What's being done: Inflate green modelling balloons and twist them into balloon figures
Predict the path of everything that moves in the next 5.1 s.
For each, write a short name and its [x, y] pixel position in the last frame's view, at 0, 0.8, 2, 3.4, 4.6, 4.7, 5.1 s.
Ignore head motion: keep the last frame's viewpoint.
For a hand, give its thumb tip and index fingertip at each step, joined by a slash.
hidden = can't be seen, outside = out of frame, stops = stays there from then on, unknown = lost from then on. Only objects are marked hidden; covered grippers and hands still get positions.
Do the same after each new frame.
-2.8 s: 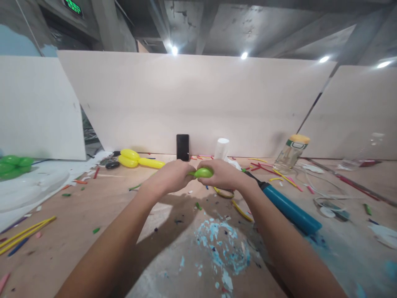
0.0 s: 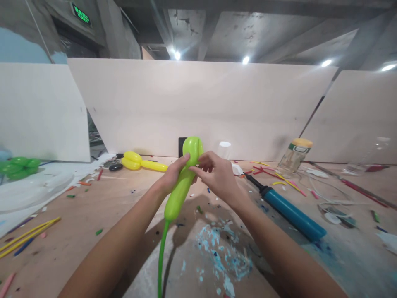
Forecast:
lime green modelling balloon: [188, 170] [183, 161] [181, 161] [195, 162] [190, 155] [188, 157] [195, 164]
left hand: [189, 154]/[199, 168] [189, 160]/[191, 152] [186, 155]/[184, 151] [199, 155]/[200, 157] [196, 161]/[193, 154] [194, 164]/[193, 156] [196, 169]/[198, 162]
right hand: [192, 169]/[199, 163] [203, 162]/[200, 168] [203, 162]/[201, 169] [205, 158]/[205, 164] [200, 166]/[199, 168] [198, 168]/[198, 170] [204, 164]/[202, 165]

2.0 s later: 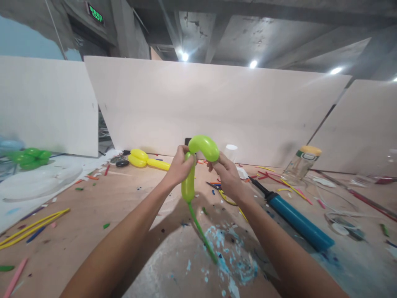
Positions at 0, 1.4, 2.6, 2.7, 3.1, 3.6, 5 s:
lime green modelling balloon: [191, 161] [206, 163] [201, 156] [198, 158] [205, 165] [206, 165] [202, 176]
left hand: [195, 156]/[193, 151] [211, 156]/[210, 158] [206, 162]/[203, 155] [205, 164]/[203, 157] [206, 170]/[208, 163] [208, 168]/[210, 158] [212, 170]/[214, 167]
right hand: [213, 163]/[211, 170] [215, 159]/[215, 165] [210, 167]/[209, 169] [208, 169]/[208, 170] [215, 165]/[212, 167] [212, 160]/[217, 151] [208, 166]/[207, 169]

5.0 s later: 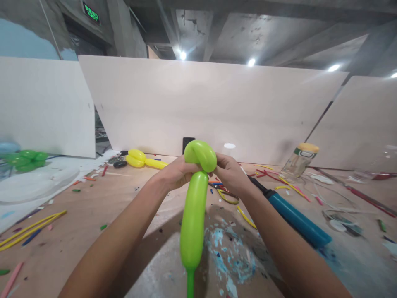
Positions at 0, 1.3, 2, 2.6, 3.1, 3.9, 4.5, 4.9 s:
lime green modelling balloon: [199, 175] [197, 171] [193, 171] [201, 175] [201, 189] [202, 157] [195, 171] [198, 167]
left hand: [208, 170]/[211, 166] [207, 168]/[210, 162] [203, 165]/[203, 163] [209, 174]/[209, 162] [207, 185]/[215, 183] [200, 167]/[198, 165] [204, 161]/[206, 161] [208, 160]/[205, 156]
right hand: [205, 166]/[204, 168] [217, 159]/[215, 159] [212, 158]/[207, 154] [208, 172]/[200, 169] [209, 174]/[210, 179] [204, 165]/[204, 169] [208, 168]/[204, 169] [215, 160]/[214, 160]

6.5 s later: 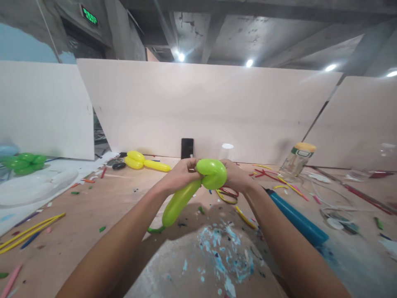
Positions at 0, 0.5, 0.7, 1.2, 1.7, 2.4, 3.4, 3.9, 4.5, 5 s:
lime green modelling balloon: [200, 180] [193, 176] [192, 179] [184, 169] [181, 169] [190, 177] [195, 174] [194, 160] [184, 159] [187, 165]
left hand: [206, 177]/[210, 169] [199, 172]/[202, 167] [201, 178]/[205, 164] [198, 158]/[193, 156] [195, 157]/[191, 155] [201, 167]/[204, 161] [201, 170]/[204, 157] [196, 157]/[200, 155] [185, 147]/[190, 152] [189, 151]/[189, 160]
right hand: [207, 177]/[204, 176] [203, 166]/[202, 167] [204, 166]/[204, 168] [200, 163]/[201, 169] [198, 170]/[200, 178] [211, 162]/[209, 163] [204, 161]/[210, 149] [206, 162]/[207, 150] [191, 170]/[188, 186] [187, 173]/[187, 189]

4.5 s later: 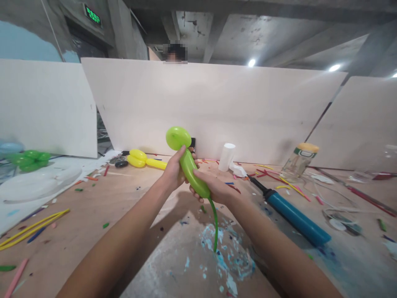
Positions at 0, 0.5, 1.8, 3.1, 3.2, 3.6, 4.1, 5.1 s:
lime green modelling balloon: [186, 158] [189, 163] [185, 166] [192, 158] [193, 158] [191, 155] [188, 156] [197, 161]
left hand: [188, 146]/[193, 151] [191, 150]/[191, 158] [189, 151]/[189, 155] [197, 169]/[197, 159] [198, 169]/[196, 158] [198, 166]/[195, 154] [200, 165]/[190, 154] [200, 169]/[200, 162]
right hand: [193, 169]/[190, 184] [189, 172]/[189, 187] [187, 173]/[186, 182] [203, 182]/[197, 189] [203, 182]/[196, 190] [205, 178]/[197, 186] [199, 178]/[198, 185] [206, 174]/[208, 166]

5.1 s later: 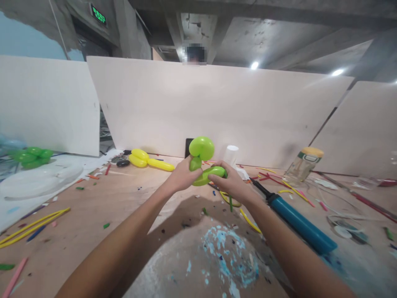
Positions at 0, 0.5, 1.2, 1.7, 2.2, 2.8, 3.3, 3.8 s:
lime green modelling balloon: [201, 163] [209, 169] [209, 166] [209, 166] [211, 171] [209, 172] [202, 175] [201, 172]
left hand: [203, 171]/[203, 163] [211, 166]/[215, 163] [208, 164]/[211, 163] [209, 169]/[212, 169] [208, 194]/[210, 184] [210, 189]/[211, 185] [206, 188]/[207, 181] [202, 186]/[204, 181]

